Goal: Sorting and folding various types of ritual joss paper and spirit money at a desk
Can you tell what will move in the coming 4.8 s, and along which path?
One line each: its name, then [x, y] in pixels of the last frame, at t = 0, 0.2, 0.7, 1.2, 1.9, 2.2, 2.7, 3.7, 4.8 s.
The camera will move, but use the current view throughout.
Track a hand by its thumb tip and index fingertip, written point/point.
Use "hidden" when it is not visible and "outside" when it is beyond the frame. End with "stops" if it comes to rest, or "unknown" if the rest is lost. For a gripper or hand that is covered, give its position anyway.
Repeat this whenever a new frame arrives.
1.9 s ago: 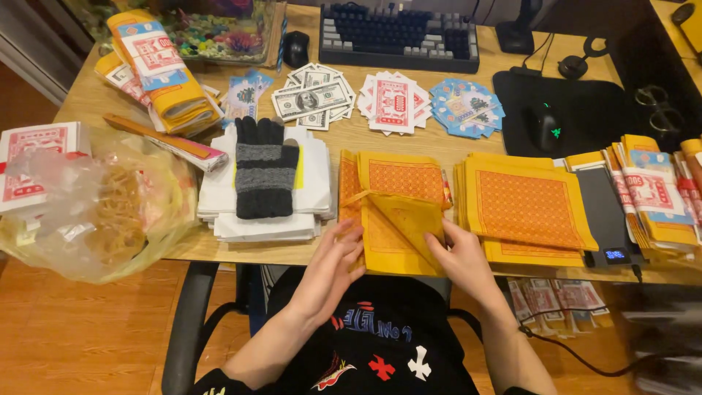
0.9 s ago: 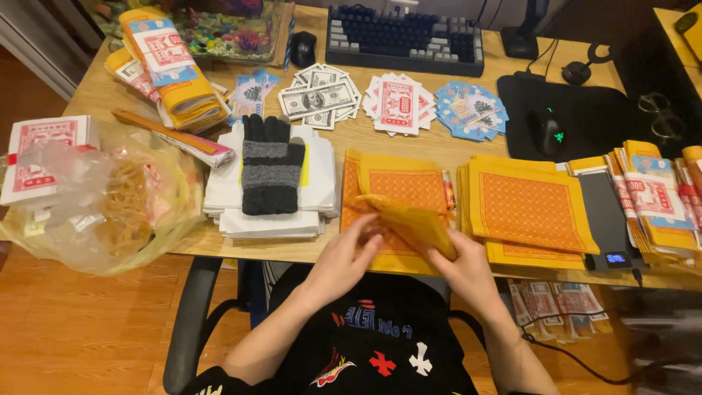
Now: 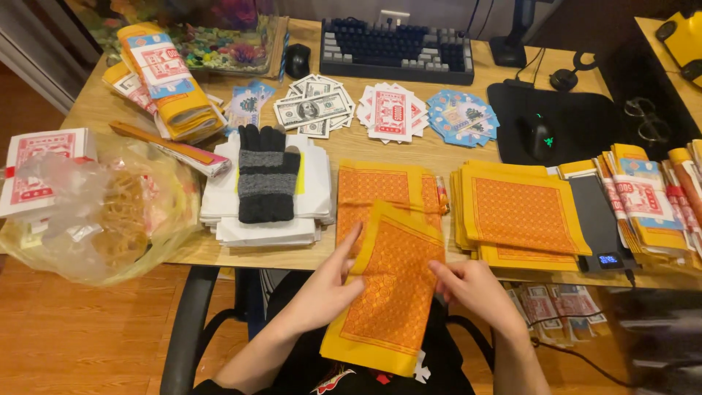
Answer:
sheaf of yellow-orange joss paper: [386, 287] [391, 279] [430, 222] [407, 202] [409, 241] [413, 240] [414, 240] [411, 240] [350, 231]
left hand: [362, 282]/[358, 221] [363, 275]/[360, 220] [383, 241]/[391, 207] [422, 264]/[418, 218] [413, 242]/[411, 222] [412, 241]/[407, 213] [411, 237]/[404, 210] [418, 239]/[402, 202] [333, 212]/[337, 200]
right hand: [430, 267]/[444, 294] [431, 277]/[435, 284] [452, 241]/[445, 225] [397, 264]/[419, 216] [399, 268]/[427, 209] [398, 267]/[427, 205] [408, 261]/[433, 201] [405, 257]/[428, 204] [565, 217]/[576, 198]

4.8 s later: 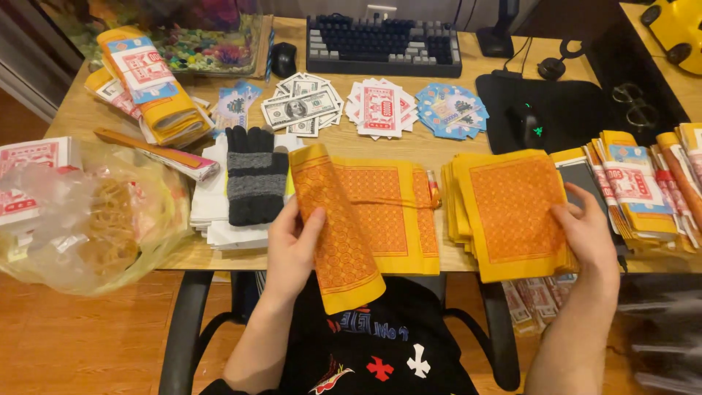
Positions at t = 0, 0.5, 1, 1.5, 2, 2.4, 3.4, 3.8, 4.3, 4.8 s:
sheaf of yellow-orange joss paper: [336, 228] [349, 233] [425, 230] [511, 208] [519, 208] [515, 200] stops
thin sheaf of yellow-orange joss paper: [513, 214] [512, 208] [520, 252] stops
left hand: [320, 209]/[325, 198] [336, 215]/[342, 197] [437, 278]/[467, 254] [407, 272]/[415, 233] [389, 284]/[396, 245] [380, 280]/[385, 244] [383, 279]/[384, 244] [384, 277]/[385, 244] [382, 260]/[386, 242] [380, 240]/[386, 234]
right hand: [554, 205]/[566, 186] [550, 199]/[557, 186] [546, 214]/[485, 213] [565, 207]/[574, 198] [574, 204]/[580, 193] [569, 196]/[589, 185] [420, 247]/[421, 215] [419, 252]/[428, 213] [436, 245]/[436, 209] [414, 251]/[404, 202]

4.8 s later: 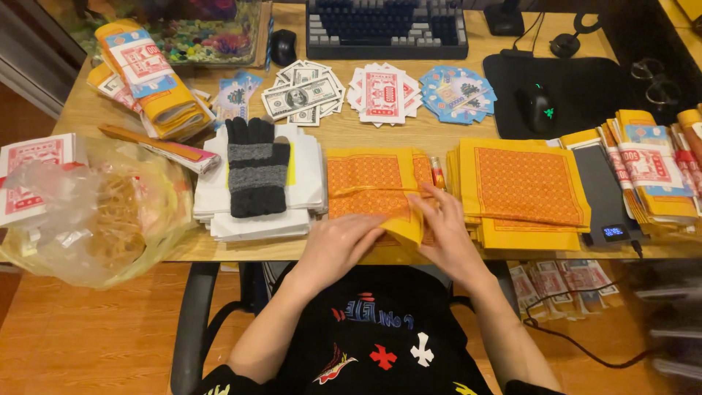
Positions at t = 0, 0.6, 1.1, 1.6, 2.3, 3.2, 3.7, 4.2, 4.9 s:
sheaf of yellow-orange joss paper: [375, 202] [429, 250] [390, 231] [398, 227] [402, 225] [402, 223] [401, 223] [401, 224] [395, 211]
left hand: [382, 230]/[389, 224] [391, 292]/[401, 244] [395, 232]/[402, 200] [406, 236]/[396, 203] [403, 225]/[394, 196] [409, 227]/[396, 191] [399, 225]/[397, 196] [404, 227]/[393, 196] [389, 222]/[396, 204]
right hand: [419, 240]/[407, 190] [450, 244]/[452, 228] [381, 269]/[402, 200] [389, 255]/[414, 178] [404, 243]/[427, 180] [401, 246]/[423, 181] [412, 238]/[427, 183] [411, 238]/[419, 185] [418, 238]/[420, 182]

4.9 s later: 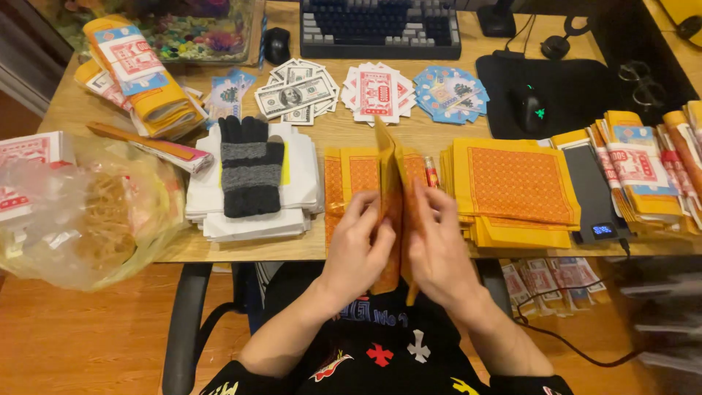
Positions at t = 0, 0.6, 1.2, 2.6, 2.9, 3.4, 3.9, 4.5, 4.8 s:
sheaf of yellow-orange joss paper: [392, 208] [356, 204] [424, 202] [525, 183] stops
thin sheaf of yellow-orange joss paper: [417, 214] [519, 190] [529, 236] stops
sheaf of yellow-orange joss paper: hidden hidden hidden [386, 199] [387, 201] [379, 237] [393, 255] [369, 197] [382, 193]
left hand: [386, 219]/[393, 201] [336, 193]/[345, 187] [444, 247]/[463, 230] [382, 261]/[357, 217] [372, 248]/[360, 210] [361, 242]/[363, 225] [370, 273]/[373, 242] [402, 264]/[391, 222] [394, 245]/[391, 212]
right hand: [415, 235]/[416, 179] [558, 176]/[561, 168] [466, 230]/[463, 204] [378, 267]/[382, 225] [380, 268]/[384, 225] [383, 295]/[369, 275] [433, 257]/[423, 244] [378, 261]/[386, 214] [383, 259]/[402, 202]

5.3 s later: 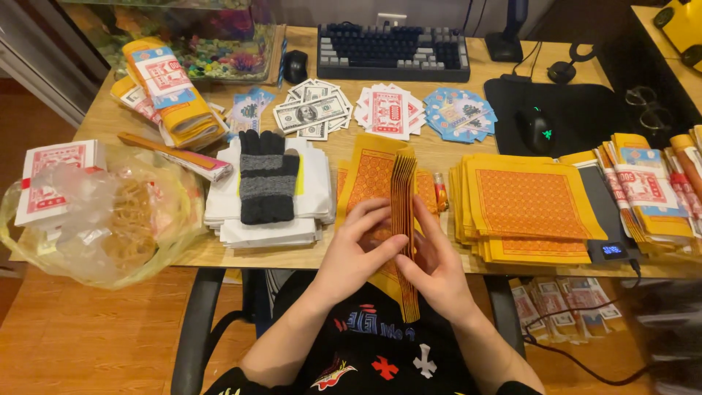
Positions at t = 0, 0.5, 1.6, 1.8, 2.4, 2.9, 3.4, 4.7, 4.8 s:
sheaf of yellow-orange joss paper: [395, 222] [403, 221] [398, 222] [398, 221] [362, 215] [344, 223] [441, 241] [539, 211] [537, 208]
thin sheaf of yellow-orange joss paper: hidden hidden hidden hidden [513, 205] [529, 203] [531, 247] stops
left hand: [406, 242]/[397, 212] [407, 233]/[398, 202] [407, 233]/[397, 204] [407, 232]/[395, 204] [338, 205]/[339, 216] [333, 210]/[338, 215] [441, 276]/[468, 255] [396, 280]/[409, 250] [396, 281]/[408, 249]
right hand: [398, 261]/[421, 201] [409, 243]/[428, 190] [414, 246]/[431, 195] [410, 248]/[428, 195] [559, 206]/[557, 163] [569, 204]/[571, 198] [531, 225]/[491, 226] [593, 203]/[597, 193] [594, 204]/[598, 194]

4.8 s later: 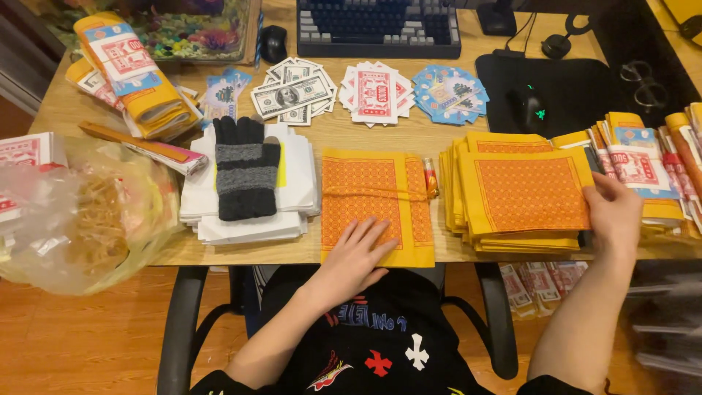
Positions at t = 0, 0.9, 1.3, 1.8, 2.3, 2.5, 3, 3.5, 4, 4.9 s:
sheaf of yellow-orange joss paper: [367, 205] [367, 205] [367, 205] [363, 206] [365, 206] [362, 205] [357, 200] [379, 224] [418, 283] [428, 281]
left hand: [384, 272]/[396, 240] [365, 273]/[372, 229] [393, 269]/[389, 226] [389, 262]/[392, 228] [359, 216]/[359, 210] [355, 214]/[357, 214] [364, 241]/[372, 209] [384, 275]/[400, 252] [353, 241]/[362, 276] [357, 226]/[368, 216]
right hand: [586, 187]/[591, 175] [420, 228]/[409, 220] [405, 236]/[405, 206] [422, 220]/[425, 195] [422, 224]/[425, 194] [421, 228]/[419, 200] [430, 189]/[399, 194] [413, 214]/[405, 212] [448, 267]/[441, 247] [454, 265]/[446, 254]

